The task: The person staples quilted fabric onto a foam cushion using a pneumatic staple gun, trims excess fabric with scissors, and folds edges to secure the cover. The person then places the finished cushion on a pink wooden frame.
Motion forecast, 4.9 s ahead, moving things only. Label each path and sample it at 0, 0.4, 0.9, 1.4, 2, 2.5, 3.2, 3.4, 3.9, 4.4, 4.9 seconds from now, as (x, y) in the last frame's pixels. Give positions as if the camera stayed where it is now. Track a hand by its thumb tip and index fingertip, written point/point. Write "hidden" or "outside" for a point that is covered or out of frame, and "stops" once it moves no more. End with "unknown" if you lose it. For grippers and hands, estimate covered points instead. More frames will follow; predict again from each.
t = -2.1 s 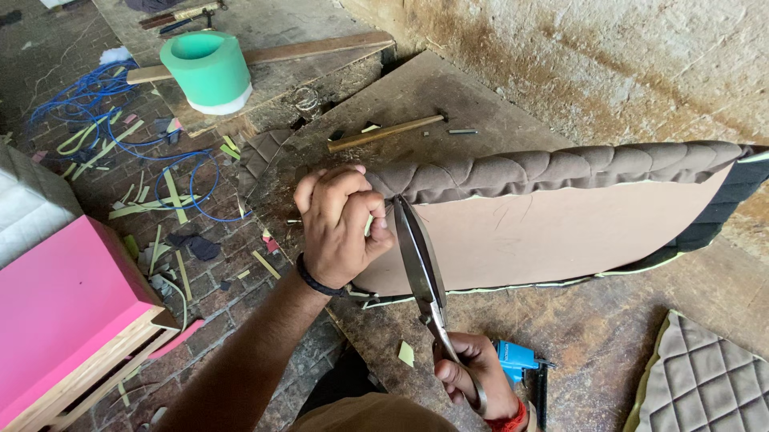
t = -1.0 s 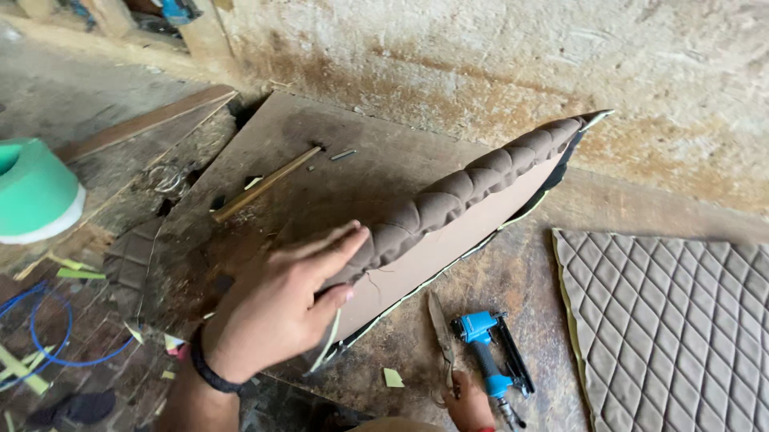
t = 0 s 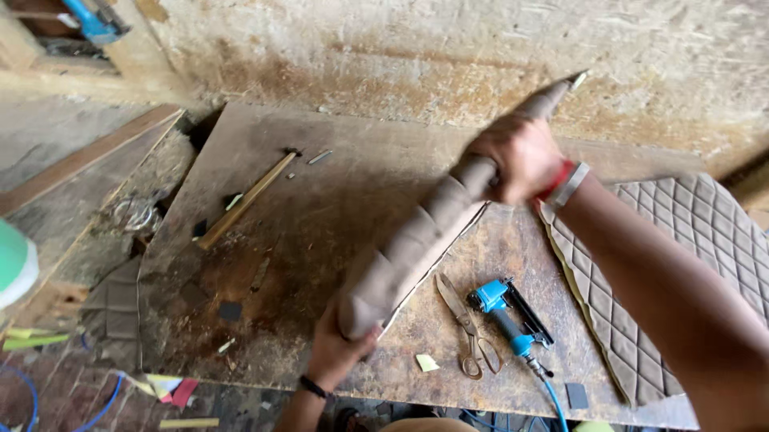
brown quilted cushion with board backing: (447, 218) (355, 121) (348, 193) (391, 235) (436, 227) (439, 181) (449, 180) (449, 178) (430, 188) (411, 224) (421, 222)
blue pneumatic staple gun: (507, 314) (507, 314) (507, 314) (507, 314) (507, 314) (507, 314) (507, 314) (507, 314) (507, 314) (500, 312) (552, 230)
left hand: (377, 331)/(350, 284) (294, 280)/(263, 263) (279, 155)/(271, 124) (358, 225)/(333, 178) (527, 85)/(535, 111) (508, 84)/(520, 109) (531, 104)/(522, 120) (529, 108)/(528, 121) (516, 115)/(505, 137) (512, 130)/(490, 116) (514, 138)/(495, 117)
right hand: (468, 187)/(460, 154) outside (473, 198)/(461, 217) (440, 258)/(433, 260) (523, 146)/(554, 122) (494, 138)/(510, 128) (541, 101)/(534, 122) (544, 117)/(537, 132) (512, 121)/(498, 138) (476, 332)/(494, 313) (540, 257)/(534, 248)

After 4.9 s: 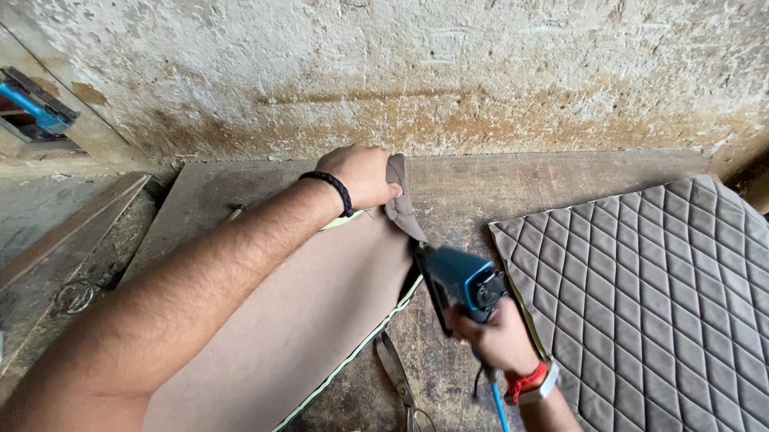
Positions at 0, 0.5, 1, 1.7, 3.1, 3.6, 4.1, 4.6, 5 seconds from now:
brown quilted cushion with board backing: (294, 306) (294, 298) (272, 315) (252, 286) (190, 320) (191, 327) (174, 340) (171, 349) (112, 362)
blue pneumatic staple gun: (459, 294) (452, 217) (454, 230) (388, 293) (329, 341) (347, 320) (364, 276) (318, 304) (292, 386)
left hand: (396, 196)/(380, 173) (386, 199)/(380, 179) (401, 218)/(385, 167) (362, 215)/(374, 162) (252, 218)/(315, 207) (304, 262)/(319, 190) (297, 266)/(318, 184) (299, 289)/(315, 185) (185, 281)/(261, 246)
right hand: (456, 322)/(452, 309) (445, 237)/(440, 213) (446, 254)/(440, 224) (390, 319)/(389, 283) (344, 366)/(345, 332) (364, 345)/(372, 287) (386, 299)/(381, 265) (353, 326)/(353, 272) (315, 412)/(322, 367)

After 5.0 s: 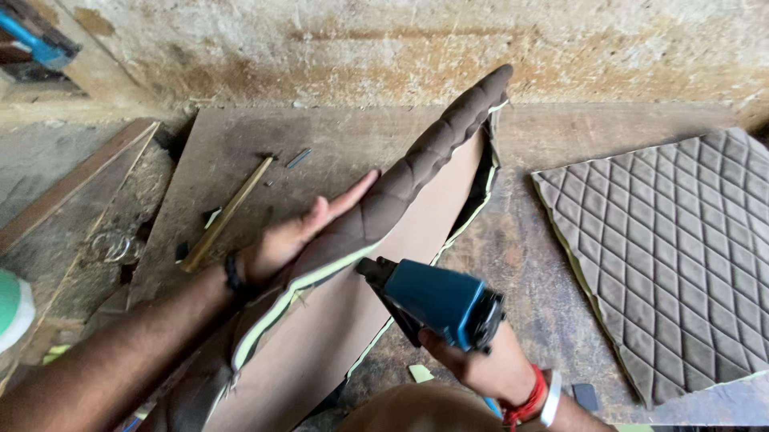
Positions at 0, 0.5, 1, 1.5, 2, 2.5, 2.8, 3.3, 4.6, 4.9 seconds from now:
brown quilted cushion with board backing: (354, 264) (305, 284) (277, 286) (265, 286) (409, 215) (409, 215) (409, 215) (409, 215) (319, 283) (290, 283)
blue pneumatic staple gun: (435, 310) (425, 276) (461, 222) (423, 225) (507, 253) (497, 270) (505, 269) (571, 262) (521, 258) (395, 341)
left hand: (321, 206)/(368, 178) (348, 238)/(353, 158) (339, 229)/(352, 147) (343, 233)/(354, 134) (424, 255)/(442, 197) (442, 259)/(454, 215) (448, 312)/(450, 256) (483, 298)/(519, 218) (357, 174)/(386, 148) (239, 221)/(315, 199)
right hand: (429, 340)/(430, 299) (423, 303)/(393, 284) (443, 258)/(433, 223) (417, 262)/(408, 238) (495, 266)/(484, 229) (485, 275)/(475, 238) (519, 278)/(509, 254) (573, 278)/(566, 246) (491, 296)/(484, 252) (390, 385)/(393, 364)

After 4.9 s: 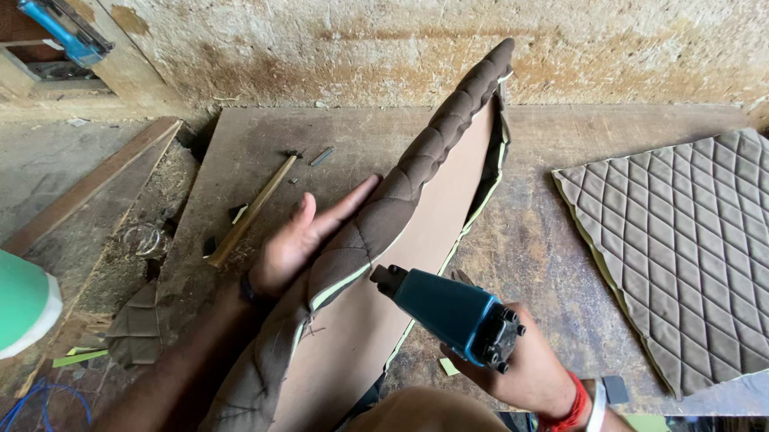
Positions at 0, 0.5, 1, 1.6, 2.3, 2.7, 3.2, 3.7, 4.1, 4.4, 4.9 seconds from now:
brown quilted cushion with board backing: (379, 246) (350, 240) (349, 259) (354, 277) (382, 315) (394, 356) (391, 340) (393, 357) (390, 374) (414, 390) (415, 404)
blue pneumatic staple gun: (451, 318) (429, 290) (477, 236) (441, 278) (425, 358) (481, 332) (451, 384) (410, 429) (457, 390) outside outside
left hand: (311, 196)/(371, 181) (361, 245)/(360, 170) (364, 246)/(370, 159) (365, 267)/(372, 163) (346, 318)/(336, 232) (364, 328)/(346, 239) (374, 370)/(346, 239) (310, 377)/(292, 297) (317, 406)/(294, 299) (326, 423)/(308, 303) outside/(293, 365)
right hand: (449, 360)/(450, 340) (428, 327)/(427, 279) (478, 273)/(466, 231) (445, 312)/(436, 248) (430, 391)/(422, 338) (470, 347)/(457, 305) (446, 400)/(439, 333) outside/(396, 420) (435, 418)/(428, 380) outside/(419, 399) outside

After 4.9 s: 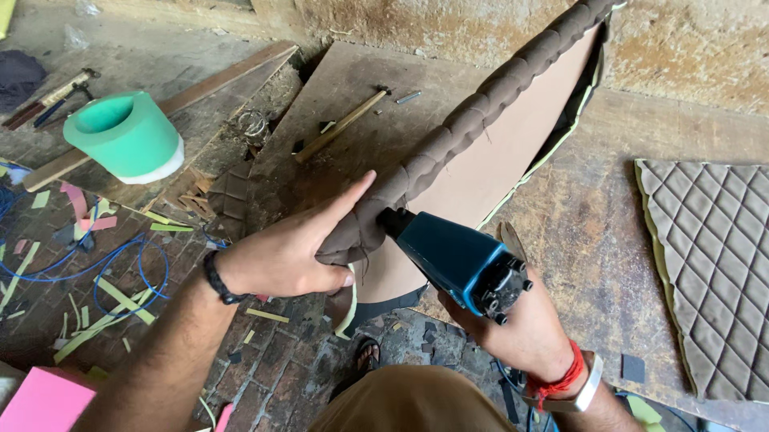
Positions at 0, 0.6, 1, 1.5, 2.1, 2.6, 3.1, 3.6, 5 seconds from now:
brown quilted cushion with board backing: (463, 168) (448, 170) (437, 182) (512, 204) (441, 235) (435, 226) (441, 232) (396, 213) (378, 225)
large metal scissors: (514, 250) (514, 250) (514, 250) (514, 250) (514, 250) (514, 250) (514, 250) (514, 250) (453, 230)
blue pneumatic staple gun: (457, 264) (473, 264) (548, 255) (588, 300) stops
left hand: (347, 285)/(366, 177) (356, 261)/(340, 189) (356, 265)/(334, 207) (348, 289)/(380, 241) (291, 301)/(299, 273) (388, 281)/(390, 246) (389, 274)/(394, 238) (466, 345)/(485, 291) (455, 189)/(454, 186)
right hand: (446, 307)/(448, 276) (460, 293)/(476, 286) (539, 275)/(560, 249) (628, 264)/(601, 257) (517, 339)/(507, 342) (436, 301)/(438, 281) (549, 317)/(583, 327) (492, 310)/(488, 308) (443, 287)/(434, 306)

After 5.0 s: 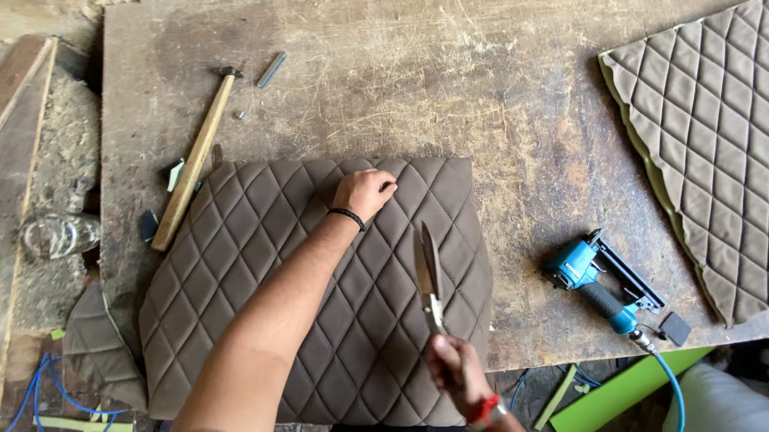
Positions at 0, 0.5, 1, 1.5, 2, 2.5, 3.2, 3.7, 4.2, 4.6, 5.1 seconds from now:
large metal scissors: (433, 306) (396, 262) (389, 253) (405, 273) (400, 270) (393, 262) (406, 271) (405, 272) (422, 273) (462, 278) (493, 286)
left hand: (395, 186)/(392, 181) (388, 189)/(387, 181) (388, 184)/(388, 181) (385, 188)/(387, 178) (391, 190)/(387, 185) (386, 186)/(384, 185) (389, 188)/(383, 186) (373, 169)/(368, 164) (396, 176)/(381, 155) (418, 191)/(384, 166) (433, 211)/(404, 163)
right hand: (438, 337)/(436, 360) (402, 289)/(399, 317) (390, 278)/(388, 305) (400, 302)/(407, 330) (393, 302)/(402, 325) (394, 292)/(398, 317) (404, 304)/(411, 330) (404, 305)/(409, 329) (425, 304)/(422, 327) (444, 311)/(444, 323) (469, 320)/(476, 337)

